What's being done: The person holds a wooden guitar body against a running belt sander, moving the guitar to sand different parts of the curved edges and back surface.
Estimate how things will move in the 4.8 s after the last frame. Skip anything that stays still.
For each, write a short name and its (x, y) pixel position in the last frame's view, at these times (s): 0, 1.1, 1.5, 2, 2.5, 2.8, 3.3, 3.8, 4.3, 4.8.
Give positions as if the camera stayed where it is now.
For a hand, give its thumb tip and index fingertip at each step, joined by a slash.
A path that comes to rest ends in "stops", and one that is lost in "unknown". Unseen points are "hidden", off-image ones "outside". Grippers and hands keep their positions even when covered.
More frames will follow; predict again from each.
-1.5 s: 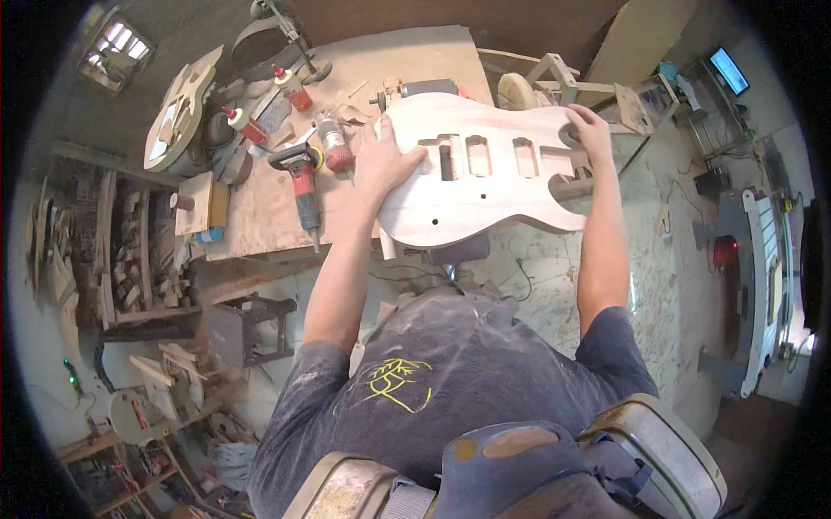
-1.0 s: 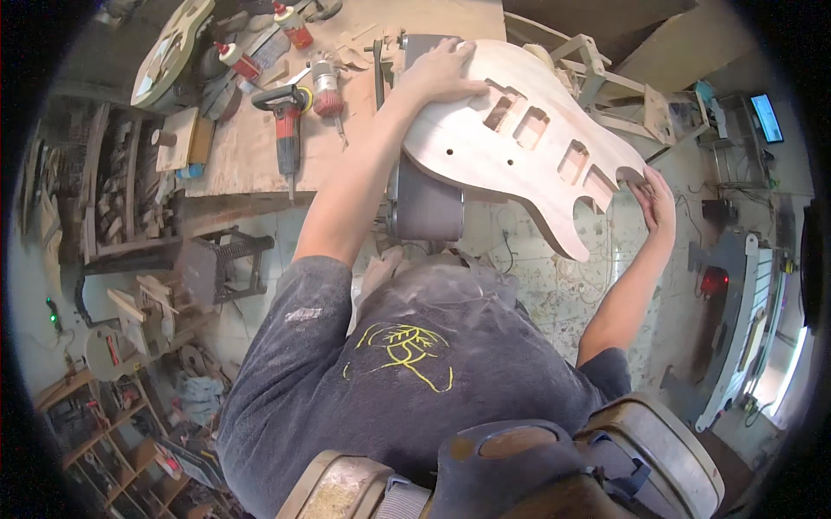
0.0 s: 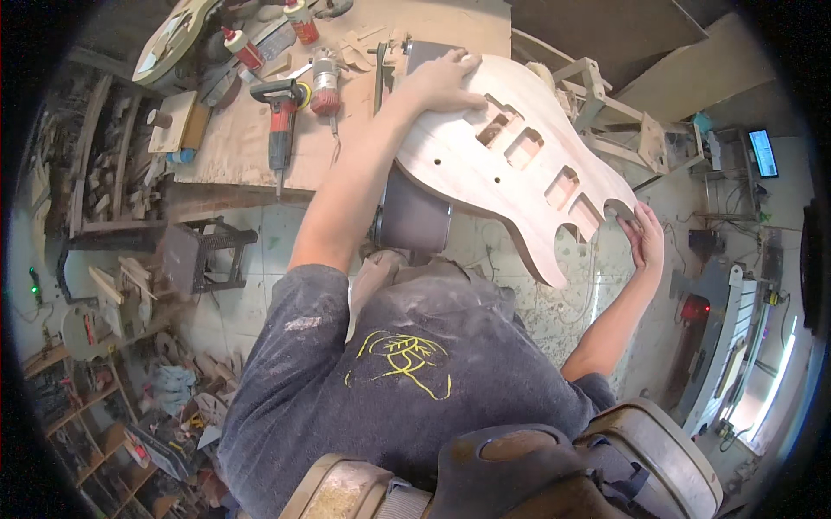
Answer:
unfinished wooden guitar body: (518, 156) (481, 156) (473, 149) (460, 145) (442, 162) (444, 148) (448, 146) (461, 143) (474, 145) (487, 152)
left hand: (480, 104)/(475, 54) (425, 117)/(394, 64) (415, 115)/(382, 63) (373, 110)/(342, 83) (311, 133)/(317, 141) (329, 113)/(329, 126) (348, 109)/(344, 110) (408, 118)/(364, 89) (415, 114)/(367, 70) (435, 101)/(410, 48)
right hand: (639, 206)/(632, 201) (610, 144)/(605, 147) (604, 132)/(600, 137) (586, 91)/(585, 89) (558, 71)/(561, 69) (550, 72)/(548, 78) (551, 75)/(553, 74) (569, 88)/(569, 85) (595, 109)/(596, 104) (622, 168)/(617, 165)

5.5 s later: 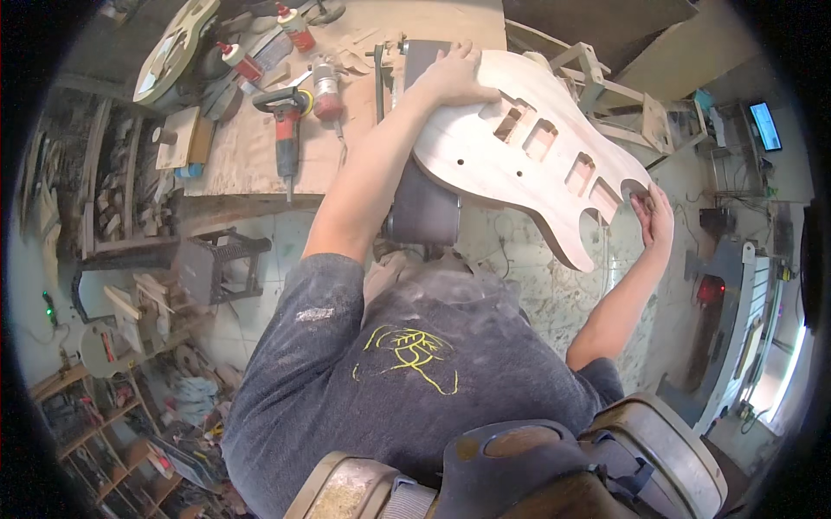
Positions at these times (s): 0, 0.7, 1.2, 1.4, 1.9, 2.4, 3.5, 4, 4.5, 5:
unfinished wooden guitar body: (535, 148) (516, 152) (500, 144) (495, 144) (466, 152) (459, 139) (479, 140) (472, 136) (487, 142) (511, 152)
left hand: (494, 98)/(474, 45) (465, 105)/(424, 53) (447, 111)/(404, 71) (444, 118)/(398, 77) (344, 106)/(351, 123) (337, 92)/(347, 114) (376, 95)/(368, 106) (385, 81)/(367, 100) (416, 63)/(398, 67) (463, 58)/(445, 46)
right hand: (652, 185)/(646, 182) (641, 154)/(635, 152) (616, 111)/(613, 115) (606, 93)/(608, 98) (571, 73)/(572, 75) (554, 70)/(561, 69) (569, 78)/(572, 75) (567, 72)/(571, 73) (590, 91)/(591, 89) (629, 127)/(625, 125)

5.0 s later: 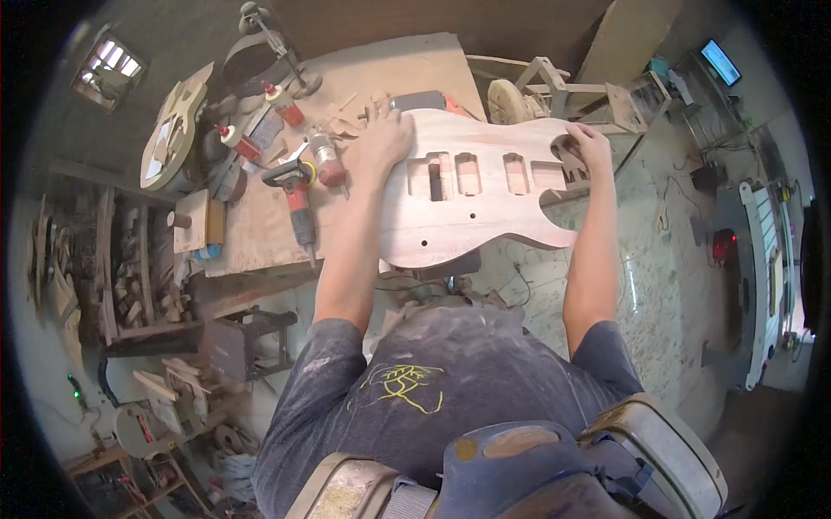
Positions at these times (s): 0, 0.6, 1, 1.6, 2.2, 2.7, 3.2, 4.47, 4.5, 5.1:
unfinished wooden guitar body: (469, 183) (494, 179) (498, 179) (496, 183) (477, 180) (416, 178) (365, 186) (349, 199) (350, 198) (381, 176)
left hand: (407, 117)/(393, 110) (463, 114)/(445, 97) (469, 112)/(451, 96) (470, 115)/(453, 100) (434, 123)/(403, 105) (371, 137)/(342, 125) (289, 157)/(292, 152) (271, 171)/(279, 165) (272, 171)/(279, 165) (321, 148)/(307, 138)
right hand: (568, 126)/(566, 126) (608, 168)/(605, 167) (610, 173)/(608, 173) (611, 180)/(609, 180) (582, 130)/(579, 131) (503, 96)/(515, 99) (440, 89)/(456, 89) (426, 101)/(443, 98) (425, 101)/(443, 99) (464, 94)/(477, 93)

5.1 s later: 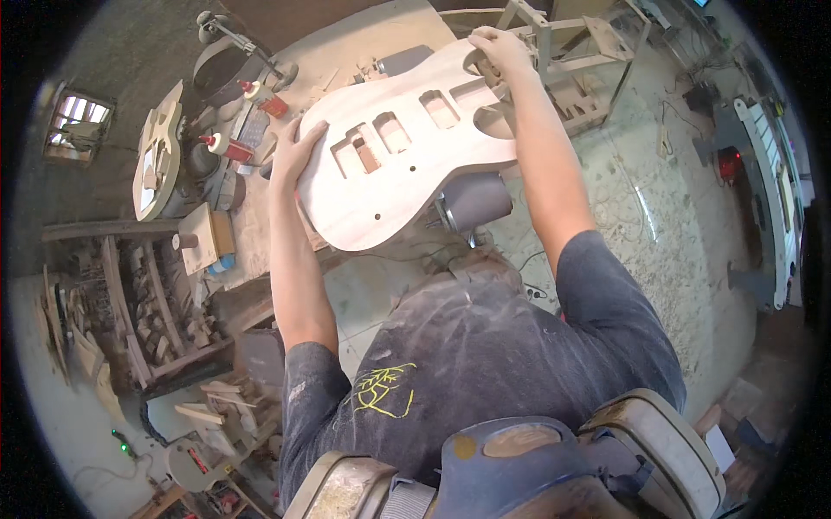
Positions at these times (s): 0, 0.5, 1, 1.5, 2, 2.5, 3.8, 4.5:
unfinished wooden guitar body: (396, 143) (474, 133) (530, 121) (519, 127) (428, 139) (357, 168) (428, 140) (528, 116)
left hand: (323, 125)/(303, 120) (425, 81)/(380, 66) (499, 61)/(459, 42) (482, 66)/(439, 48) (370, 103)/(335, 93) (258, 155)/(270, 158) (360, 100)/(321, 105) (490, 54)/(448, 42)
right hand: (467, 41)/(477, 38) (573, 69)/(575, 76) (634, 99)/(633, 103) (624, 90)/(622, 93) (515, 51)/(525, 52) (422, 49)/(437, 46) (509, 51)/(517, 53) (633, 99)/(631, 103)

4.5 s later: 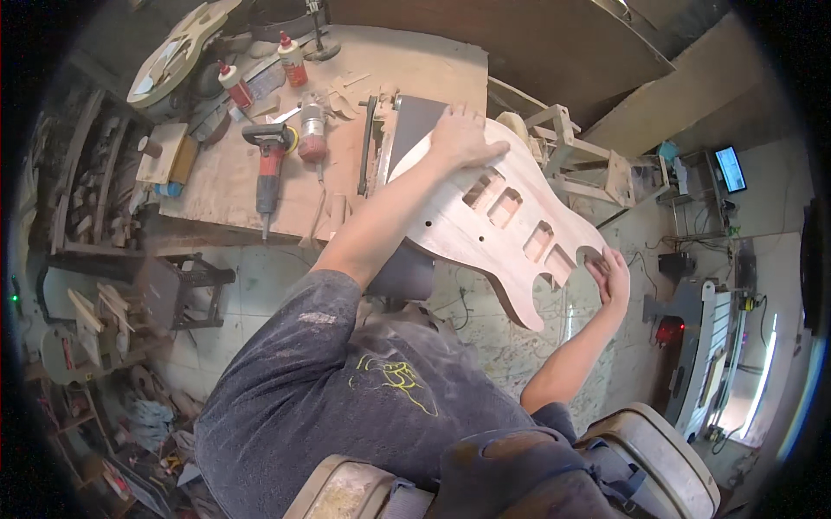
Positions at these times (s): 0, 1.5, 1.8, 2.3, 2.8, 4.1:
unfinished wooden guitar body: (500, 215) (332, 180) (319, 182) (351, 187) (413, 144) (418, 116)
left hand: (503, 145)/(474, 112) (244, 133)/(256, 138) (225, 136)/(240, 141) (261, 152)/(270, 159) (256, 103)/(289, 104) (229, 127)/(254, 75)
right hand: (605, 248)/(602, 249) (452, 103)/(453, 103) (437, 104)/(448, 100) (470, 124)/(480, 123) (634, 125)/(635, 121) (603, 145)/(583, 110)

